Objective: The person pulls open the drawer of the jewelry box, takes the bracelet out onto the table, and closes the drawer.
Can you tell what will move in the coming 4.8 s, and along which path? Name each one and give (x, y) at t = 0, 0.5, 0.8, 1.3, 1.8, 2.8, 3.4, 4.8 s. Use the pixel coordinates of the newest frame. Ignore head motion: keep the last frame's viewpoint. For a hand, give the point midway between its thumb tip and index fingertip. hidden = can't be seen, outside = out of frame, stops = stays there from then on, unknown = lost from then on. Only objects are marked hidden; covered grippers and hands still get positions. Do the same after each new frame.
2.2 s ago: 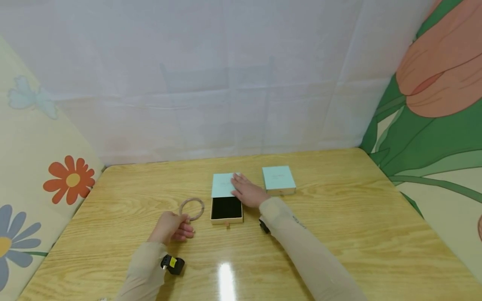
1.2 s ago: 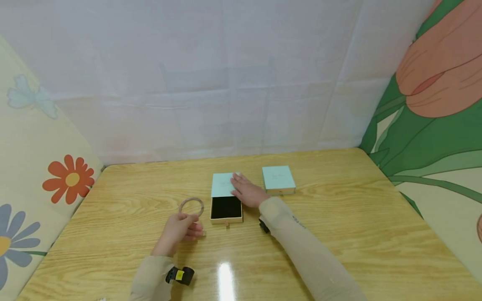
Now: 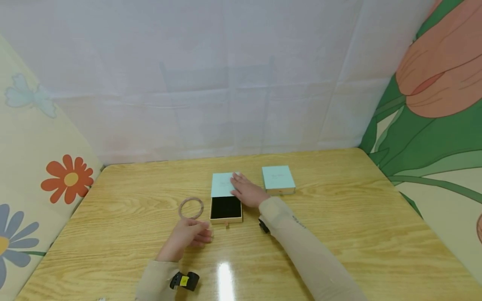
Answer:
left hand: (210, 229) (215, 230) (218, 231) (223, 231) (229, 229) (231, 228) stops

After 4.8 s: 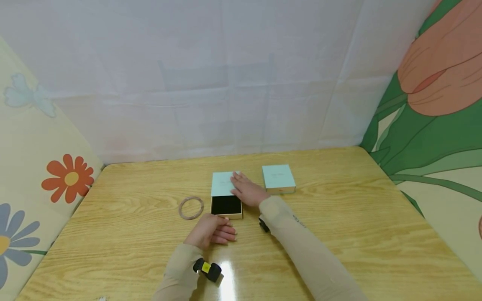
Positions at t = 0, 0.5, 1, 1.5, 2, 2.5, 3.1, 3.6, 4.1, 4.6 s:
left hand: (232, 225) (232, 225) (232, 223) (231, 221) (231, 218) (232, 218) (232, 217) stops

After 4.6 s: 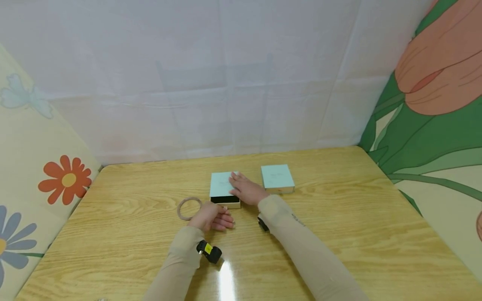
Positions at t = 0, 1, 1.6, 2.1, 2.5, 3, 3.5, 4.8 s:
left hand: (230, 214) (230, 211) (230, 209) (230, 207) (230, 206) (231, 205) (231, 205) (263, 188)

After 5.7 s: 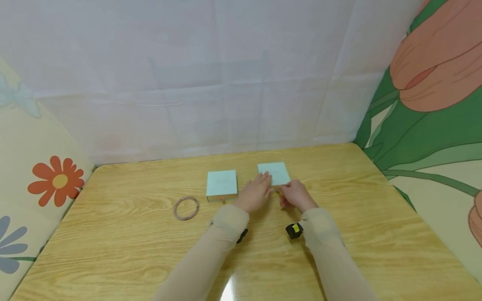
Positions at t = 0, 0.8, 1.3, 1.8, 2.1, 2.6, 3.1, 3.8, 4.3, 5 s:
right hand: (282, 192) (279, 193) (276, 194) (277, 195) (277, 196) (278, 198) (278, 197) (279, 201) (280, 204) (282, 207)

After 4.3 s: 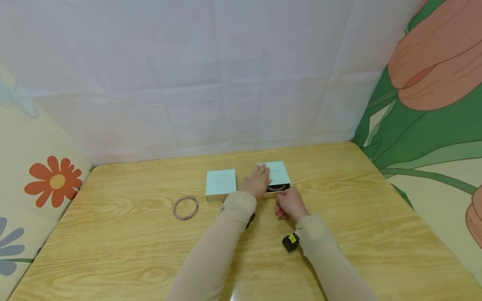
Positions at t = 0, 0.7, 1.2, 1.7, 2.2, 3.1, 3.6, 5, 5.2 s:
right hand: (280, 203) (281, 206) (281, 207) (282, 208) (283, 211) (284, 214) (285, 215) (286, 218) (286, 219)

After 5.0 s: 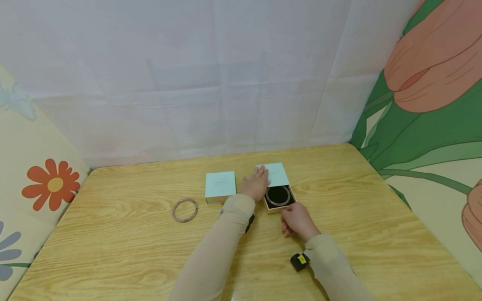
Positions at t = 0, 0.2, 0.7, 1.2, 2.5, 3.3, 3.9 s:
right hand: (285, 219) (285, 220) (286, 222) (287, 224) (276, 208) stops

